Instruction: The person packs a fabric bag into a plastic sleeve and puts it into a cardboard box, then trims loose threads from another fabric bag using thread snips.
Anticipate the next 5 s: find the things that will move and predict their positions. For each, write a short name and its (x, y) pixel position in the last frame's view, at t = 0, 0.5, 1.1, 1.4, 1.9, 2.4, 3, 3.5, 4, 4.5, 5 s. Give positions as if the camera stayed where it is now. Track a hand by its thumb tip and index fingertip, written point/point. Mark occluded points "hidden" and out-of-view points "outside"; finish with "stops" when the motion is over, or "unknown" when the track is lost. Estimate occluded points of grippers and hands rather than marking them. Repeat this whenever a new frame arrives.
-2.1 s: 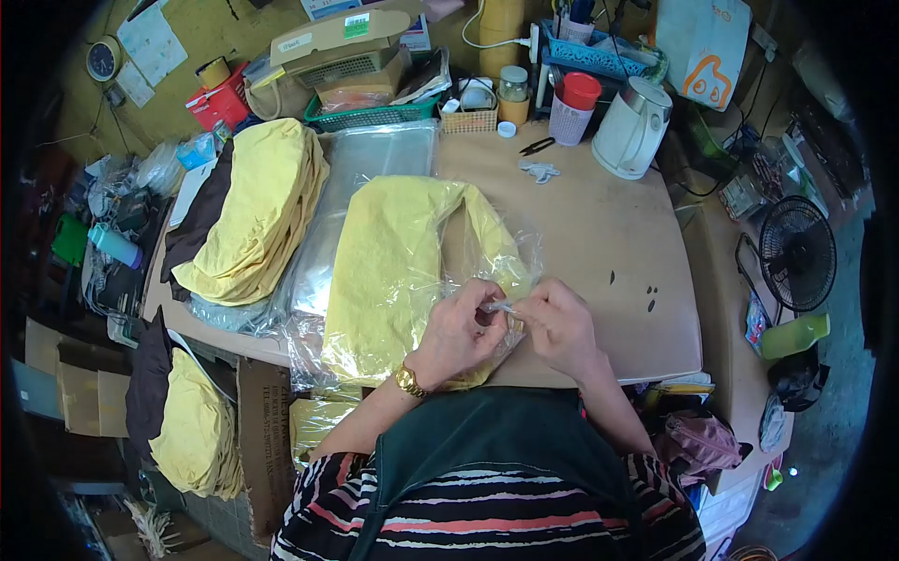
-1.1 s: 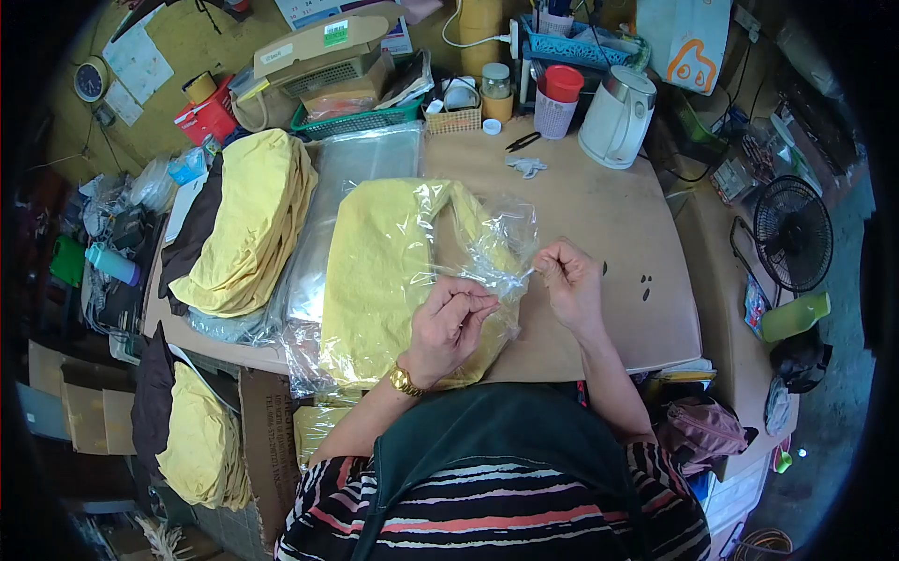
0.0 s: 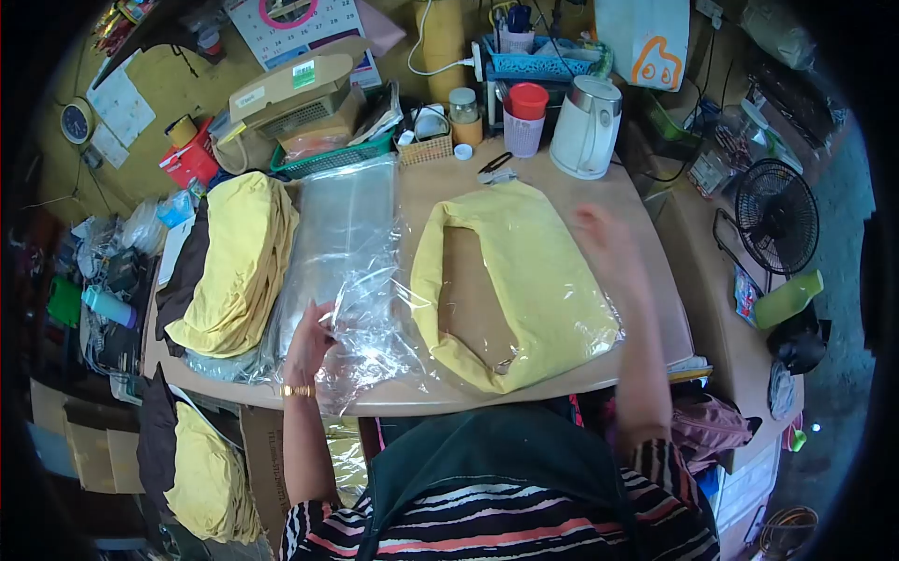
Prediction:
yellow fabric bag in clear plastic sleeve: (513, 288) (512, 275) (512, 276) (514, 276) (510, 277) (510, 279) (497, 282) (494, 288) (494, 291) (488, 286) (486, 294)
left hand: (329, 308)/(341, 306) (248, 301)/(252, 304) (408, 286)/(392, 284) (390, 278)/(395, 275) (310, 330)/(301, 328) (427, 284)/(405, 254) (397, 290)/(371, 266) (395, 286)/(371, 266) (391, 289)/(370, 266) (307, 302)/(287, 296) (335, 322)/(315, 318)
right hand: (573, 235)/(580, 206) (503, 236)/(516, 205) (503, 236)/(514, 207) (501, 235)/(514, 207) (498, 235)/(512, 208) (492, 225)/(493, 200) (494, 233)/(494, 212) unknown

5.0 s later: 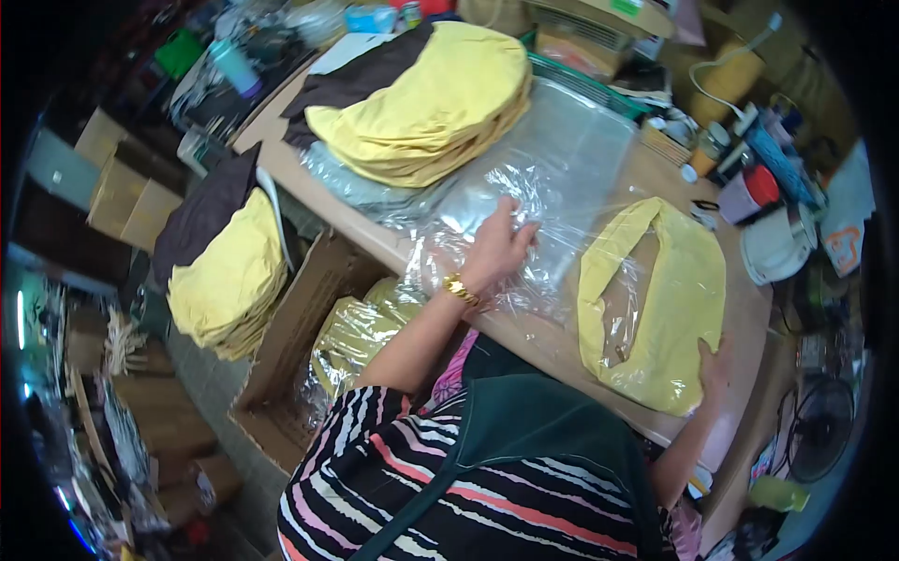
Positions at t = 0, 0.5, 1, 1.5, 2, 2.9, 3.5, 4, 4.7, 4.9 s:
yellow fabric bag in clear plastic sleeve: (653, 306) (408, 307) (361, 343) (396, 340) stops
yellow fabric bag with brown lining: (414, 95) (414, 95) (414, 95) (414, 95) (414, 95) (517, 178) (542, 265) (632, 307) stops
black thread snips: (705, 205) (705, 205) (705, 205) (705, 205) (705, 205) (694, 218) (681, 301) (747, 345) (731, 305) (750, 277)
left hand: (535, 230)/(513, 210) (358, 376)/(359, 383) (329, 427)/(328, 434) (305, 366)/(315, 380) (346, 160)/(339, 139) (607, 292)/(617, 286) (625, 351)/(630, 338) (359, 179)/(347, 156) unknown
right hand: (704, 341)/(721, 329) (347, 282)/(347, 280) (398, 327)/(397, 319) (589, 261)/(578, 242) (712, 216)/(707, 199) (684, 206)/(680, 210) (662, 301)/(674, 292) (734, 341)/(749, 330) (718, 301)/(729, 290) (736, 274)/(748, 275)

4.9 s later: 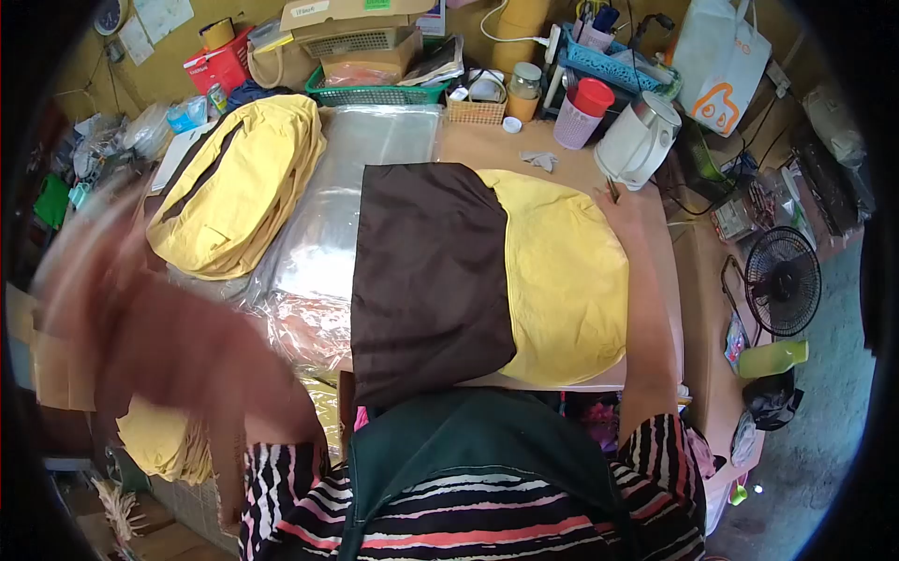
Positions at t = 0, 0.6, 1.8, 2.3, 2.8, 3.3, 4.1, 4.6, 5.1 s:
yellow fabric bag with brown lining: (503, 273) (558, 87) (484, 270) (481, 279) (482, 284) (481, 286) (479, 293) stops
black thread snips: (612, 191) (783, 179) (571, 241) (545, 261) (489, 199) (516, 212) (505, 228) (451, 211) (491, 189)
left hand: (225, 268)/(161, 169) (281, 125)/(269, 93) (402, 275)/(382, 229) (360, 171)/(356, 174) (433, 213)/(438, 192) (431, 202)/(438, 180) (419, 203)/(426, 217) (395, 199)/(407, 217) (392, 195)/(409, 221)
right hand: (594, 196)/(610, 190) (752, 164)/(754, 163) (554, 236)/(545, 225) (527, 275)/(533, 260) (448, 221)/(450, 216) (469, 214)/(487, 222) (472, 227)/(489, 212) (466, 227)/(466, 198) (463, 193)/(484, 180)

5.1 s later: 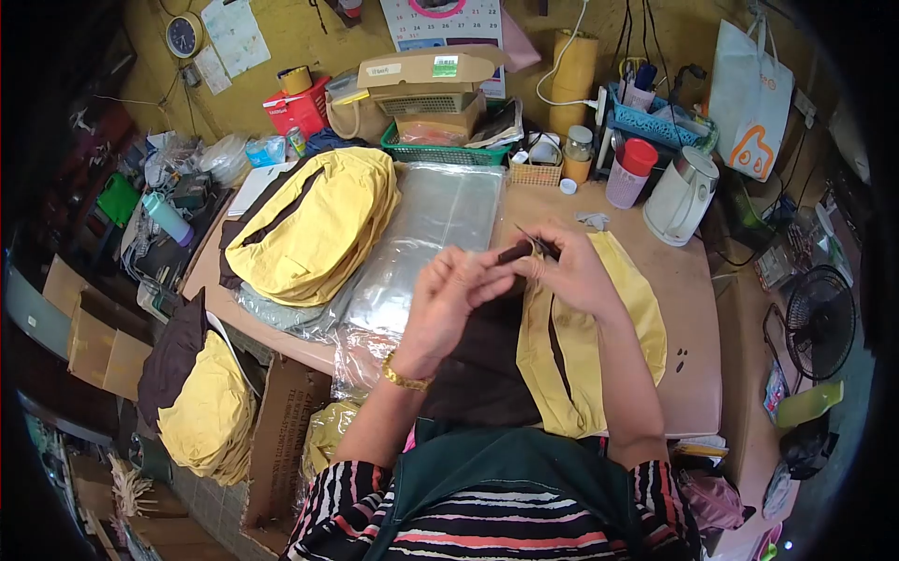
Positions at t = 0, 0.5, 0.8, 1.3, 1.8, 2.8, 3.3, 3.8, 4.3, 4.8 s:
yellow fabric bag with brown lining: (531, 344) (528, 340) (532, 337) (536, 329) (533, 333) (526, 345) (523, 322) (531, 322) (573, 332) (572, 336)
black thread snips: (541, 247) (549, 246) (557, 245) (578, 238) (578, 241) (508, 254) (554, 227) (597, 215) (581, 277) (543, 271)
left hand: (463, 249)/(476, 270) (495, 248)/(490, 244) (470, 248)/(465, 253) (302, 217)/(306, 213) (475, 254)/(465, 264) (464, 252)/(466, 261) (464, 275)/(460, 254) (467, 268)/(467, 273) (506, 299)/(502, 300) (485, 294)/(486, 303)
right hand: (520, 249)/(537, 240) (516, 253)/(532, 250) (525, 249)/(539, 251) (547, 237)/(559, 247) (547, 240)/(557, 248) (508, 264)/(516, 253) (526, 222)/(538, 237) (561, 208)/(563, 205) (564, 281)/(564, 264) (519, 275)/(527, 280)

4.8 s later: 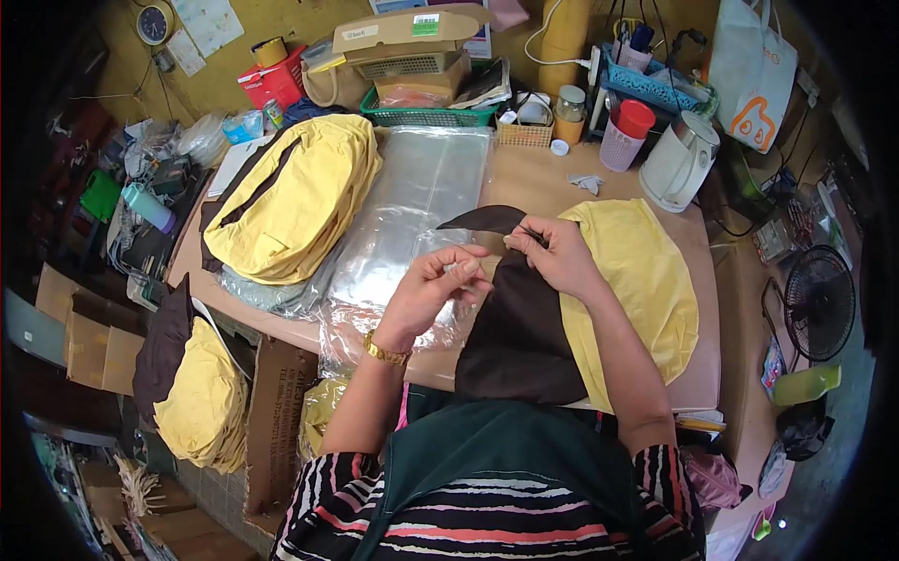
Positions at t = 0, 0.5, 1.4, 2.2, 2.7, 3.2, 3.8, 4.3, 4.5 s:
yellow fabric bag with brown lining: (569, 309) (558, 315) (550, 306) (586, 292) (597, 292) (591, 292) stops
black thread snips: (535, 237) (514, 262) (542, 242) (588, 234) (586, 236) (549, 222) (588, 214) (594, 205) (566, 235)
left hand: (473, 264)/(474, 273) (467, 262)/(476, 270) (452, 250)/(461, 257) (399, 228)/(396, 235) (495, 288)/(485, 298) (501, 255)/(475, 230) (474, 277)/(462, 295) (504, 284)/(498, 281) (501, 284)/(490, 295)
right hand: (510, 242)/(518, 248) (520, 271)/(530, 254) (513, 252)/(539, 229) (585, 236)/(591, 233) (581, 239)/(591, 231) (538, 220)/(549, 213) (574, 208)/(581, 212) (583, 194)/(587, 198) (551, 230)/(556, 230)

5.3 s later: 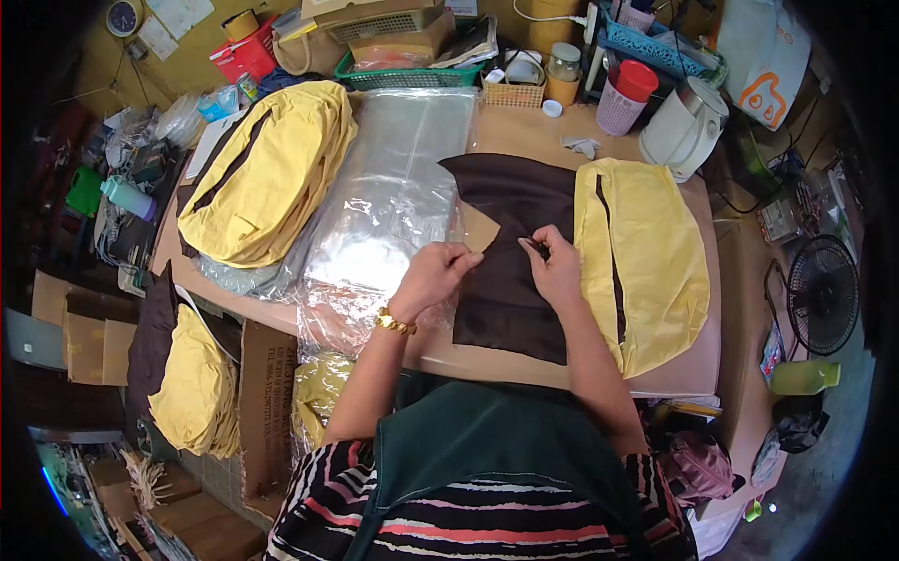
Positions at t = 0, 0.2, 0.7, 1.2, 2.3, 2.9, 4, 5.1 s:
black thread snips: (538, 248) (541, 246) (551, 245) (548, 234) (565, 227) (571, 222) (590, 225) (506, 287)
left hand: (478, 259)/(461, 270) (448, 243)/(450, 258) (471, 255)/(467, 261) (461, 250)/(468, 259) (406, 211)/(417, 217) (409, 293)/(401, 310) (484, 312)/(475, 278) (466, 280)/(476, 291)
right hand: (525, 243)/(538, 238) (523, 239)/(538, 240) (532, 236)/(545, 239) (531, 230)/(546, 219) (562, 232)/(571, 226) (568, 227)/(576, 222) (555, 218)/(573, 235) (520, 291)/(523, 270)

